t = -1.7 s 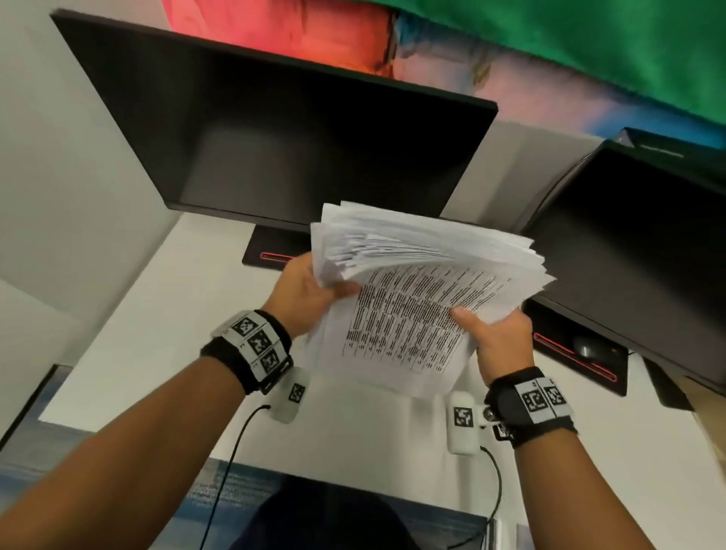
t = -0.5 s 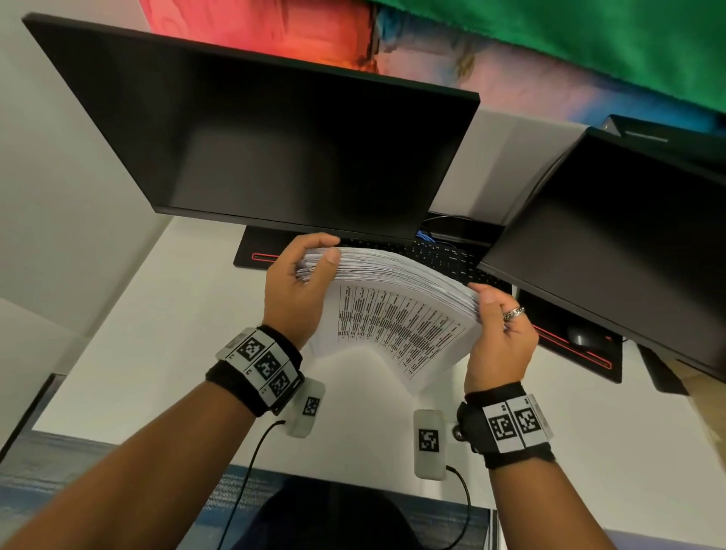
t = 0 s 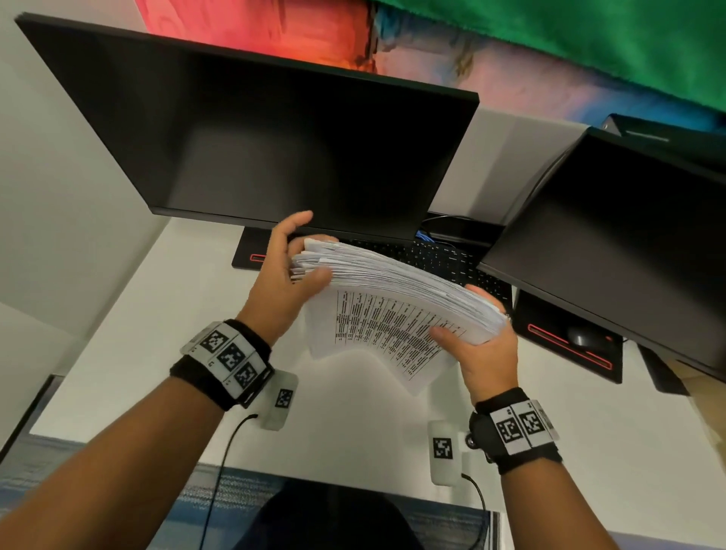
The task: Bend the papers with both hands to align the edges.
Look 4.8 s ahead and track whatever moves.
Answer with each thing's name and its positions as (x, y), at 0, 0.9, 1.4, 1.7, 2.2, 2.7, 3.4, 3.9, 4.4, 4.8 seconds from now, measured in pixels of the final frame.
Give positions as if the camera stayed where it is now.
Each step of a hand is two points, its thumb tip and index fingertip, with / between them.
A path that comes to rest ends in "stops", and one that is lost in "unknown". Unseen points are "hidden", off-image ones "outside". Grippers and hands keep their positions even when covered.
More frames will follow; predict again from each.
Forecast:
stack of printed papers: (395, 311) (392, 301) (390, 296) (390, 301) (395, 310) (398, 313) (391, 303) (380, 295) (398, 284) (399, 303)
left hand: (331, 274)/(312, 221) (347, 275)/(322, 240) (352, 280)/(320, 226) (351, 276)/(349, 254) (355, 288)/(351, 270) (358, 294)/(352, 267) (351, 275)/(351, 247) (331, 289)/(310, 219) (328, 281)/(326, 274) (340, 295)/(333, 281)
right hand: (433, 336)/(465, 291) (439, 311)/(461, 284) (448, 301)/(482, 269) (439, 304)/(450, 292) (441, 315)/(453, 307) (434, 328)/(454, 309) (454, 302)/(469, 286) (428, 280)/(430, 269) (448, 312)/(462, 291) (451, 323)/(465, 304)

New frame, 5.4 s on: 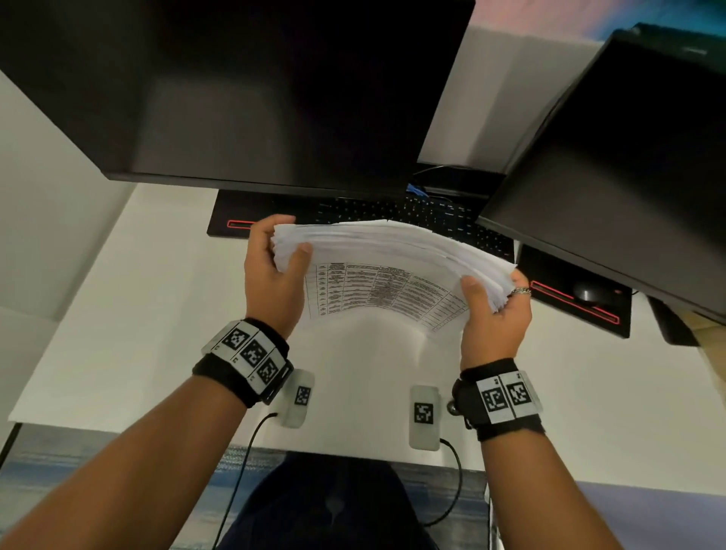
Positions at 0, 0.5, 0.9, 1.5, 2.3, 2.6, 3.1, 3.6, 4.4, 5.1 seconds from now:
stack of printed papers: (388, 272) (388, 272) (388, 272) (389, 271) (386, 273) (385, 272) (386, 277) (389, 277) (389, 296) (393, 291)
left hand: (306, 246)/(293, 226) (306, 235)/(292, 215) (310, 230)/(296, 218) (310, 220)/(302, 216) (303, 217)/(307, 215) (318, 218)/(319, 223) (332, 222)/(330, 223) (302, 227)/(310, 227) (315, 262)/(302, 249) (296, 254)/(310, 246)
right hand: (468, 276)/(495, 259) (474, 269)/(497, 257) (471, 270)/(505, 252) (475, 265)/(508, 246) (486, 261)/(498, 251) (487, 255)/(488, 250) (487, 261)/(488, 257) (490, 267)/(495, 257) (460, 301)/(492, 286) (494, 281)/(503, 268)

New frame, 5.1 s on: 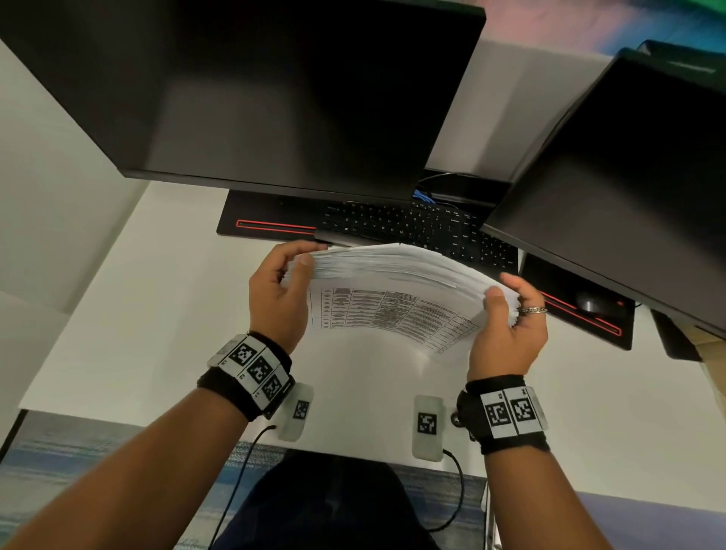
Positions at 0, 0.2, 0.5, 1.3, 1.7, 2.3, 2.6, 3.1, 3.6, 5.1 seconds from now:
stack of printed papers: (397, 295) (398, 295) (398, 294) (403, 294) (404, 294) (393, 290) (392, 294) (397, 297) (405, 302) (379, 239)
left hand: (304, 256)/(318, 249) (310, 253)/(323, 247) (318, 250)/(326, 245) (379, 294)/(394, 238) (334, 275)/(320, 223) (315, 251)/(317, 247) (301, 253)/(315, 238) (339, 282)/(333, 271) (344, 303)/(344, 292) (340, 223)/(337, 198)
right hand: (496, 288)/(506, 276) (497, 283)/(505, 274) (506, 281)/(506, 272) (449, 299)/(469, 271) (471, 296)/(529, 269) (471, 284)/(490, 276) (492, 286)/(494, 272) (459, 296)/(484, 290) (451, 303)/(501, 271) (417, 252)/(438, 228)

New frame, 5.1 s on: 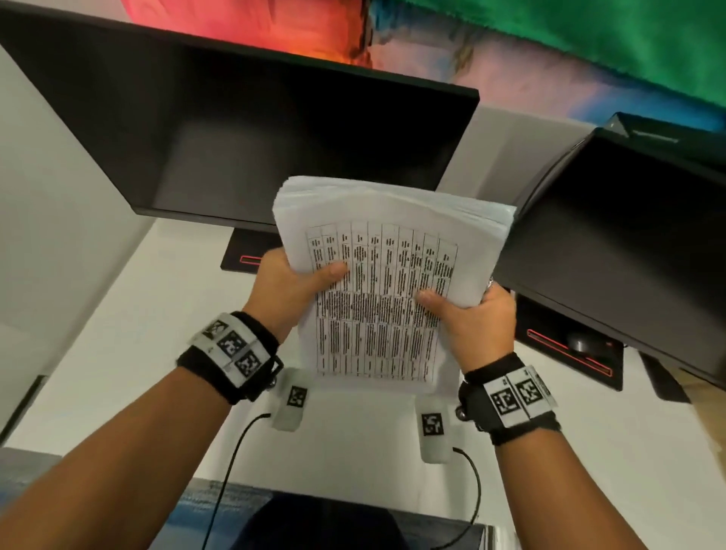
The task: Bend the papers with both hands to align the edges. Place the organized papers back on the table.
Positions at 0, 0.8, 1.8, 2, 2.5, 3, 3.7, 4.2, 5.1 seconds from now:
stack of printed papers: (383, 284) (393, 317) (400, 294) (396, 326) (387, 318) (391, 320) (398, 330) (398, 322) (365, 377)
left hand: (348, 268)/(344, 245) (329, 256)/(332, 234) (361, 266)/(343, 250) (365, 310)/(339, 283) (314, 256)/(318, 233) (327, 239)/(325, 214) (342, 275)/(346, 269) (360, 304)/(343, 260) (323, 353)/(310, 331)
right hand: (418, 297)/(438, 274) (476, 306)/(474, 289) (432, 311)/(454, 293) (417, 343)/(446, 321) (415, 344)/(443, 324) (419, 345)/(450, 332) (467, 307)/(480, 291) (435, 335)/(470, 303) (414, 370)/(419, 363)

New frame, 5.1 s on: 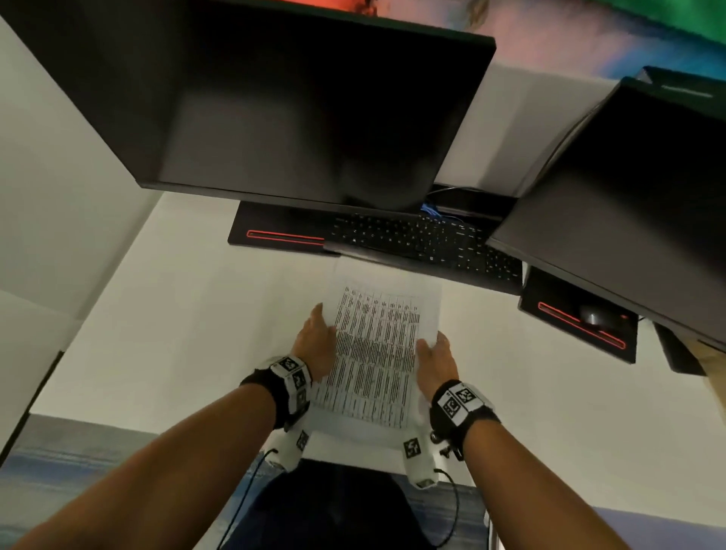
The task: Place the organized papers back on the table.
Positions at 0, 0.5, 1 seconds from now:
stack of printed papers: (374, 349) (294, 323) (276, 327)
left hand: (332, 326)/(318, 305) (243, 303)/(244, 299) (220, 310)/(213, 299)
right hand: (423, 342)/(428, 336) (345, 311)/(346, 315) (325, 318)/(329, 320)

